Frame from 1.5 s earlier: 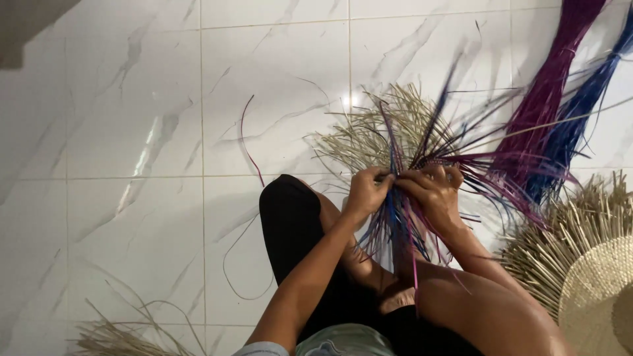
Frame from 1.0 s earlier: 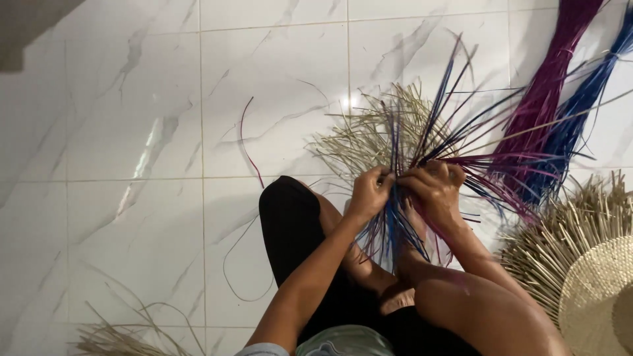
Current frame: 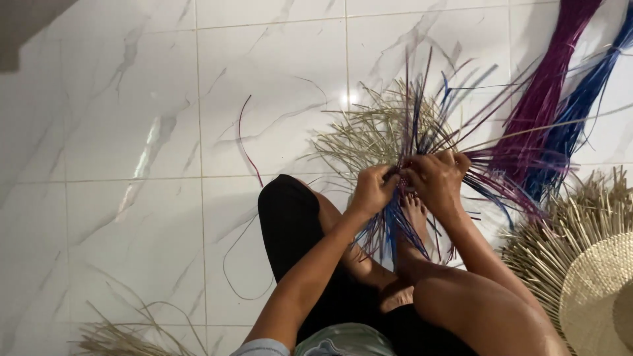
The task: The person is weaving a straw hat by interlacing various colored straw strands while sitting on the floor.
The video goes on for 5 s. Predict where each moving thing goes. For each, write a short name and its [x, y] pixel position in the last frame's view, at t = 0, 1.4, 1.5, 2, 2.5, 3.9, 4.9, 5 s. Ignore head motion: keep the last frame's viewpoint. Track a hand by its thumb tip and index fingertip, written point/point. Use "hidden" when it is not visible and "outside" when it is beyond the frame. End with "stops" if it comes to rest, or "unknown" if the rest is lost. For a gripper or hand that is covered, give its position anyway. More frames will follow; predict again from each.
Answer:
left hand: [401, 177]/[395, 181] [406, 181]/[397, 183] [405, 178]/[395, 180] [402, 175]/[396, 177] [403, 181]/[390, 188] [394, 177]/[384, 187] [381, 185]/[378, 178] [380, 186]/[378, 178]
right hand: [405, 171]/[408, 167] [408, 171]/[410, 167] [416, 170]/[420, 168] [411, 195]/[410, 191] [411, 188]/[409, 184] [390, 190]/[389, 192] [402, 184]/[408, 178] [403, 183]/[409, 181]

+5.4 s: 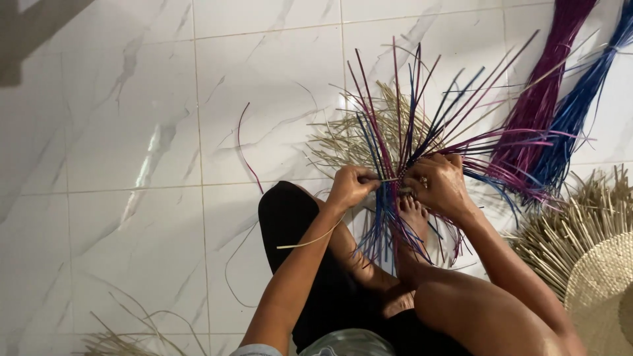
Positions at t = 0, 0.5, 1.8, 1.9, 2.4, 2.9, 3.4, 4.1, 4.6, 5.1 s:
left hand: [380, 185]/[379, 179] [381, 180]/[381, 175] [389, 178]/[384, 176] [388, 178]/[387, 175] [392, 179]/[392, 179] [392, 178]/[392, 177] [392, 179]/[389, 180] [394, 179]/[392, 179] [397, 182]/[393, 184] [393, 181]/[389, 186]
right hand: [405, 184]/[411, 181] [392, 187]/[390, 176] [393, 173]/[403, 168] [392, 171]/[401, 167] [402, 183]/[398, 181] [397, 183]/[407, 181] [399, 186]/[401, 183] [396, 174]/[401, 173] [402, 178]/[402, 176] [393, 171]/[404, 170]

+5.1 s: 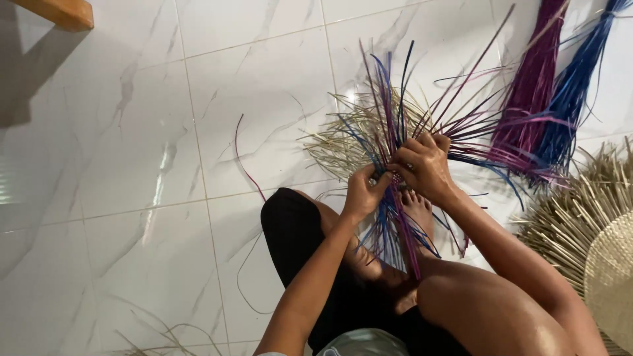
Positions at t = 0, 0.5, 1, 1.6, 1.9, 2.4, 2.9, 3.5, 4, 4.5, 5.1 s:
partly woven straw hat with purple, blue and natural strands: [399, 163] [402, 162] [402, 164] [402, 161] [405, 162] [408, 166] [411, 166] [414, 169] [411, 168] [407, 166] [404, 165]
left hand: [390, 176]/[386, 181] [390, 171]/[385, 179] [389, 172]/[386, 176] [391, 171]/[385, 174] [393, 173]/[388, 175] [403, 179]/[391, 177] [394, 172]/[387, 181] [397, 178]/[393, 187] [388, 189]/[381, 185] [382, 184]/[379, 177] [380, 177]/[379, 172]
right hand: [388, 167]/[399, 164] [403, 184]/[399, 185] [417, 171]/[413, 172] [394, 162]/[399, 161] [399, 167]/[404, 165] [407, 174]/[406, 171] [400, 179]/[404, 175] [375, 221]/[371, 215] [399, 187]/[395, 195] [408, 183]/[406, 182] [386, 173]/[395, 168]

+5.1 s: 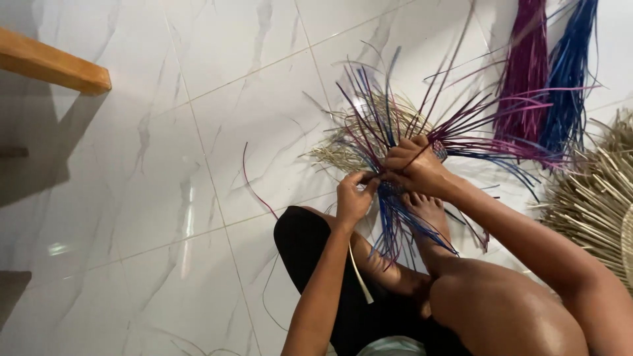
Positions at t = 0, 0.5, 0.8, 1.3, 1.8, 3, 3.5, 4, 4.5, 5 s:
left hand: [380, 182]/[378, 177] [379, 182]/[380, 177] [380, 183]/[382, 180] [382, 177]/[378, 178] [382, 182]/[383, 179] [387, 182]/[387, 182] [389, 182]/[389, 184] [387, 181]/[387, 182] stops
right hand: [381, 178]/[391, 172] [386, 182]/[393, 178] [391, 182]/[393, 181] [380, 174]/[391, 169] [390, 183]/[395, 180] [387, 174]/[396, 171] [400, 182]/[400, 182] [389, 180]/[394, 179] [393, 177]/[392, 172] [395, 184]/[402, 186]

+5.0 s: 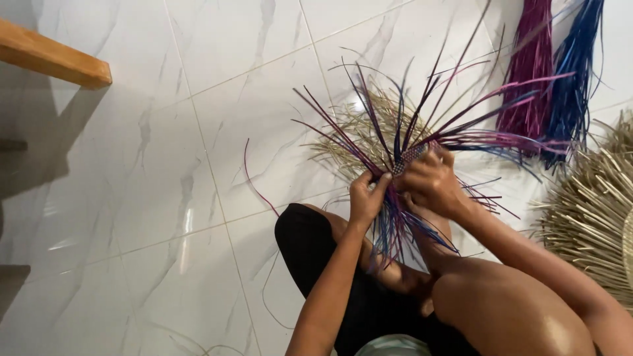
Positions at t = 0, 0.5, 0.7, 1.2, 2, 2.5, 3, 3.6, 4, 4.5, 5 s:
left hand: [390, 176]/[389, 177] [396, 181]/[387, 183] [396, 184]/[381, 185] [389, 173]/[373, 170] [390, 196]/[384, 183] [379, 186]/[373, 181] [376, 181]/[373, 178] [377, 178]/[378, 175] [379, 180]/[379, 176] [382, 176]/[378, 176] [382, 178]/[386, 177]
right hand: [398, 182]/[404, 184] [396, 173]/[392, 169] [396, 178]/[396, 176] [386, 201]/[388, 197] [403, 186]/[404, 200] [399, 188]/[396, 193] [396, 180]/[395, 172] [376, 177]/[386, 167] [387, 187]/[390, 181] [380, 174]/[391, 169] [385, 175]/[394, 171]

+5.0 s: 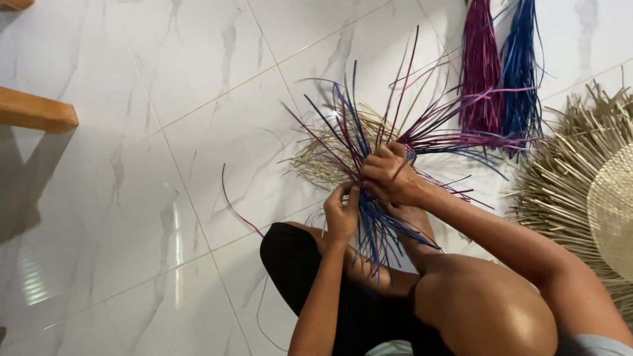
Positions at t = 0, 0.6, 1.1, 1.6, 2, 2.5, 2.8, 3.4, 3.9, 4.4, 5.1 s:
left hand: [356, 189]/[360, 187] [355, 189]/[358, 187] [363, 187]/[362, 186] [363, 185]/[364, 184] [361, 181]/[361, 179] [364, 182]/[363, 181] [358, 179]/[359, 185] [356, 183]/[358, 186] [360, 183]/[361, 187] [368, 179]/[362, 183] [368, 178]/[362, 182]
right hand: [358, 186]/[367, 181] [361, 192]/[368, 188] [360, 181]/[363, 173] [367, 182]/[370, 181] [365, 179]/[368, 177] [360, 174]/[363, 173] [364, 190]/[366, 191] [361, 174]/[367, 167] [358, 172]/[365, 168] [370, 189]/[369, 191] [372, 184]/[372, 180]

